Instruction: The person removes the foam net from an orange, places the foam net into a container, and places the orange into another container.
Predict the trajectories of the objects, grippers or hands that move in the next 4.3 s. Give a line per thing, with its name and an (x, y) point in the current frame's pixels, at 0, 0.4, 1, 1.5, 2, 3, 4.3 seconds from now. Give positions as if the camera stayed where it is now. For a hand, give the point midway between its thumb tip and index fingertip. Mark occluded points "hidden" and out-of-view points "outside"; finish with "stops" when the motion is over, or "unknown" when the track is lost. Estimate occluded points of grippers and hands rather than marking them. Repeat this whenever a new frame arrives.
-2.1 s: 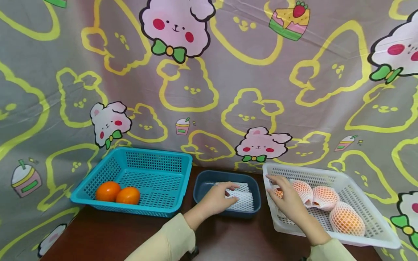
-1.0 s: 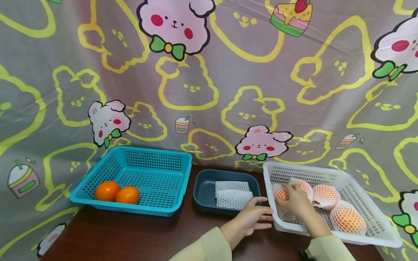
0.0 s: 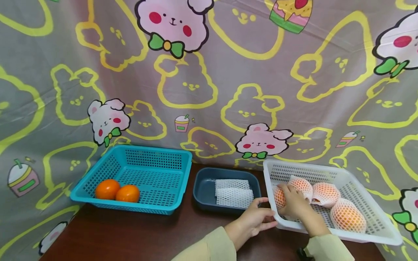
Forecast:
orange: (281, 196) (281, 196) (284, 189) (286, 188) (280, 187) (247, 215) (233, 230)
white foam net: (281, 198) (281, 196) (284, 189) (285, 188) (279, 187) (248, 215) (233, 231)
left hand: (273, 206) (272, 204) (272, 204) (273, 208) (264, 207) (242, 214) (230, 227)
right hand: (279, 200) (280, 197) (283, 189) (284, 187) (280, 188) (247, 212) (234, 227)

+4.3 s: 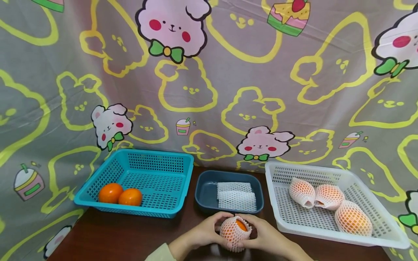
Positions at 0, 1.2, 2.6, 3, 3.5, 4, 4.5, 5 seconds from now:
left hand: (233, 230) (229, 222) (227, 225) (230, 226) (231, 228) (227, 223) (229, 228) (228, 227)

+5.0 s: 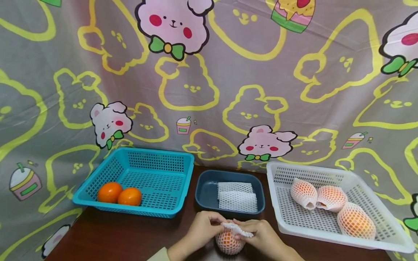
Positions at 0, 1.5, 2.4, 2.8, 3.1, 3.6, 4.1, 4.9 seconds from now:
white foam net: (232, 236) (232, 237) (231, 236) (230, 235) (230, 231) (228, 230) (227, 229) (226, 226)

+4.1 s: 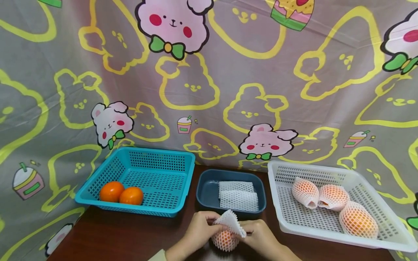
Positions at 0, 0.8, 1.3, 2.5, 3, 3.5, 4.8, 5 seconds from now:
white foam net: (228, 228) (227, 225) (227, 224) (228, 196) (224, 181) (225, 181) (225, 195) (224, 194)
left hand: (227, 226) (227, 228) (227, 234) stops
right hand: (231, 235) (229, 232) (229, 229) (233, 196) (231, 182) (232, 180) (225, 198) (225, 197)

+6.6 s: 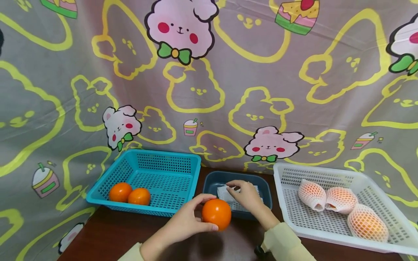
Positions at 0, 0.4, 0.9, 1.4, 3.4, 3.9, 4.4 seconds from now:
orange: (216, 215) (202, 204) (180, 194) (171, 187) hidden hidden (162, 199)
left hand: (217, 211) (203, 200) (181, 191) (171, 185) unknown
right hand: (226, 188) (213, 195) (200, 197) (197, 191) (192, 192) stops

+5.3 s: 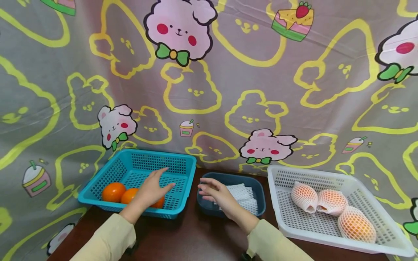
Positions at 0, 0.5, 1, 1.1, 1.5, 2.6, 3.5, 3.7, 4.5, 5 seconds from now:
orange wrapped in foam net: (305, 197) (305, 197) (305, 197) (305, 197) (305, 197) (303, 195) (301, 195) (301, 195) (294, 200) (294, 199)
left hand: (170, 177) (187, 178) (204, 183) (209, 184) (225, 192) (264, 207) (278, 207) stops
right hand: (201, 184) (220, 186) (245, 189) (254, 189) (282, 191) (304, 191) (302, 196) (299, 196) (293, 202) (291, 201)

